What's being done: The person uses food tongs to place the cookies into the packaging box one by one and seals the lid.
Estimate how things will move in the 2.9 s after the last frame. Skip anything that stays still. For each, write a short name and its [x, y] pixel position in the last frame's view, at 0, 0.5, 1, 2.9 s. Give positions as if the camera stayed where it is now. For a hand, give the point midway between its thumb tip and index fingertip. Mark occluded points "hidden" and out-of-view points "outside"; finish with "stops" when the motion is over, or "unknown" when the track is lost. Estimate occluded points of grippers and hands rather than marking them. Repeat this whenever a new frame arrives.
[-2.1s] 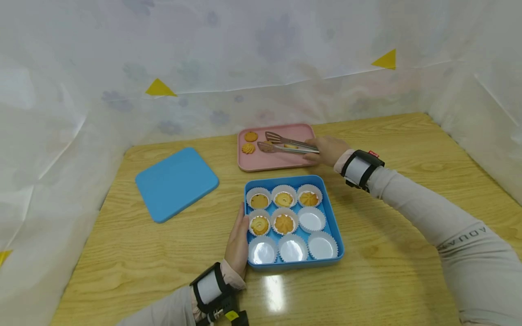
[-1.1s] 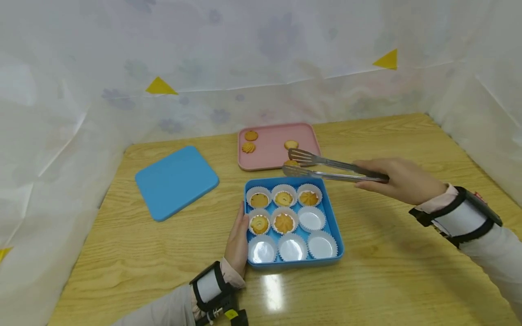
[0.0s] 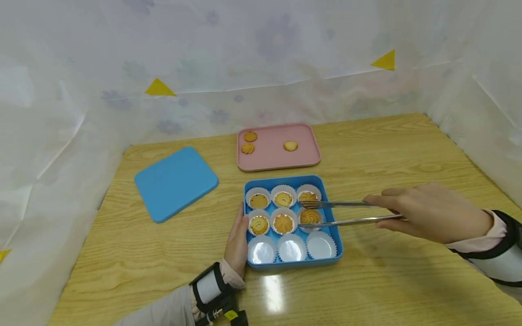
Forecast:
metal food tongs: [356, 213] [351, 213] [349, 208] [319, 146]
right hand: [375, 217] [372, 216] [373, 210] [335, 153]

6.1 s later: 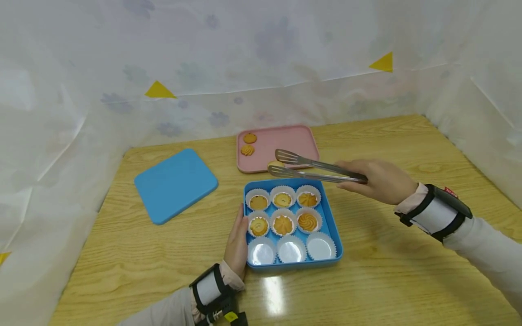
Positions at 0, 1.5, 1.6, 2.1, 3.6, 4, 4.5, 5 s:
metal food tongs: hidden [313, 232] [313, 234] [308, 241] [303, 238] [305, 230] [306, 201] [299, 185]
smooth round golden cookie: hidden [262, 237] [261, 240] [260, 250] stops

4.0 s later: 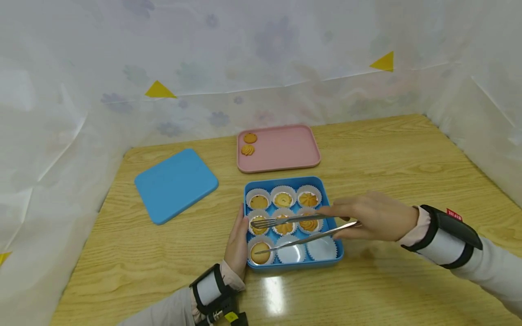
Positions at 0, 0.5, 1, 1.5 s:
metal food tongs: [306, 230] [307, 201] [299, 185] [293, 173]
right hand: [326, 227] [327, 202] [319, 186] [312, 175]

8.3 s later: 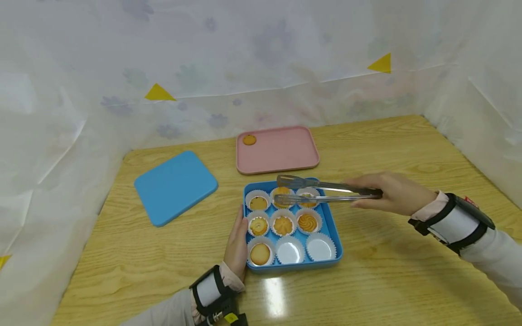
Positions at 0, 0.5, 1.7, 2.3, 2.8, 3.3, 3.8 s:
metal food tongs: [328, 192] [333, 203] [335, 238] [334, 237] [334, 237] [332, 229] hidden
swirl cookie: [283, 192] [283, 204] [286, 245] [288, 247] [291, 251] stops
right hand: [350, 195] [355, 205] [356, 237] [355, 237] [355, 236] [354, 229] unknown

